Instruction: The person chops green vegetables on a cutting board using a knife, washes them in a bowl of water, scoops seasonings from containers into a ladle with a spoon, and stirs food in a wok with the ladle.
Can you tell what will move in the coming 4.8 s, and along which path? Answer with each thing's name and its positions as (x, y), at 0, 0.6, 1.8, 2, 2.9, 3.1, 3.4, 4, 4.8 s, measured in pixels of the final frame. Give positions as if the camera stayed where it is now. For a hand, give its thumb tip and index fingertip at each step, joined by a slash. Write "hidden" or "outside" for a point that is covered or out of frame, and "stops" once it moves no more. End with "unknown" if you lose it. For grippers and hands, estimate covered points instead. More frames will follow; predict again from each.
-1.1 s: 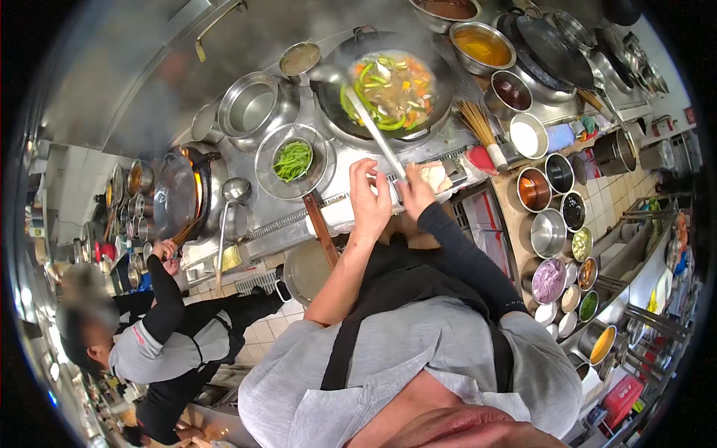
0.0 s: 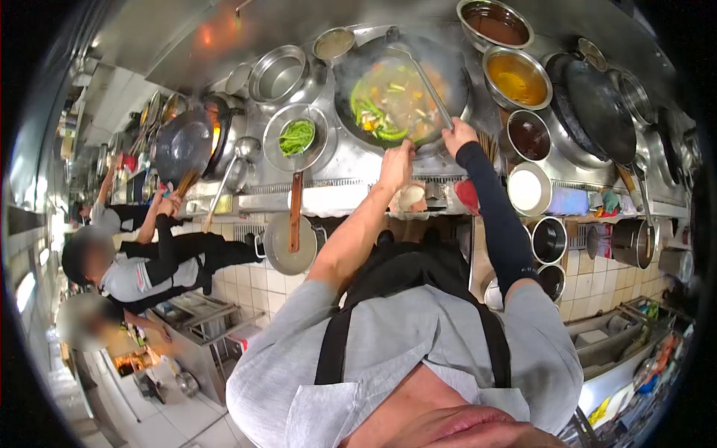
long-handled steel ladle: (426, 81) (428, 109) (435, 176) (409, 150) (310, 182) (312, 185) (317, 182) (330, 182) (330, 182)
left hand: (410, 156)/(410, 151) (414, 152)/(413, 146) (332, 201)/(325, 198) (332, 202)/(325, 198) (300, 233)/(294, 225) (289, 225)/(280, 218) (334, 221)/(332, 211) (425, 310)/(434, 300) (415, 373)/(423, 365)
right hand: (445, 131)/(451, 127) (451, 167)/(454, 160) (492, 231)/(498, 207) (444, 220)/(454, 204) (340, 221)/(345, 208) (377, 242)/(384, 242) (441, 287)/(446, 290) (431, 335)/(436, 332) (421, 437)/(417, 438)

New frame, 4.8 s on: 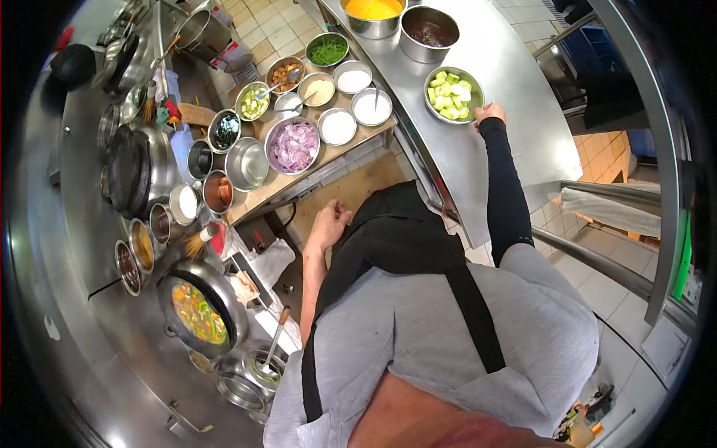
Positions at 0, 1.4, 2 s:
left hand: (349, 213)/(342, 205) (338, 248)/(334, 251) (323, 281)/(327, 282)
right hand: (480, 107)/(486, 111) (389, 193)/(392, 194) (371, 190)/(372, 187)

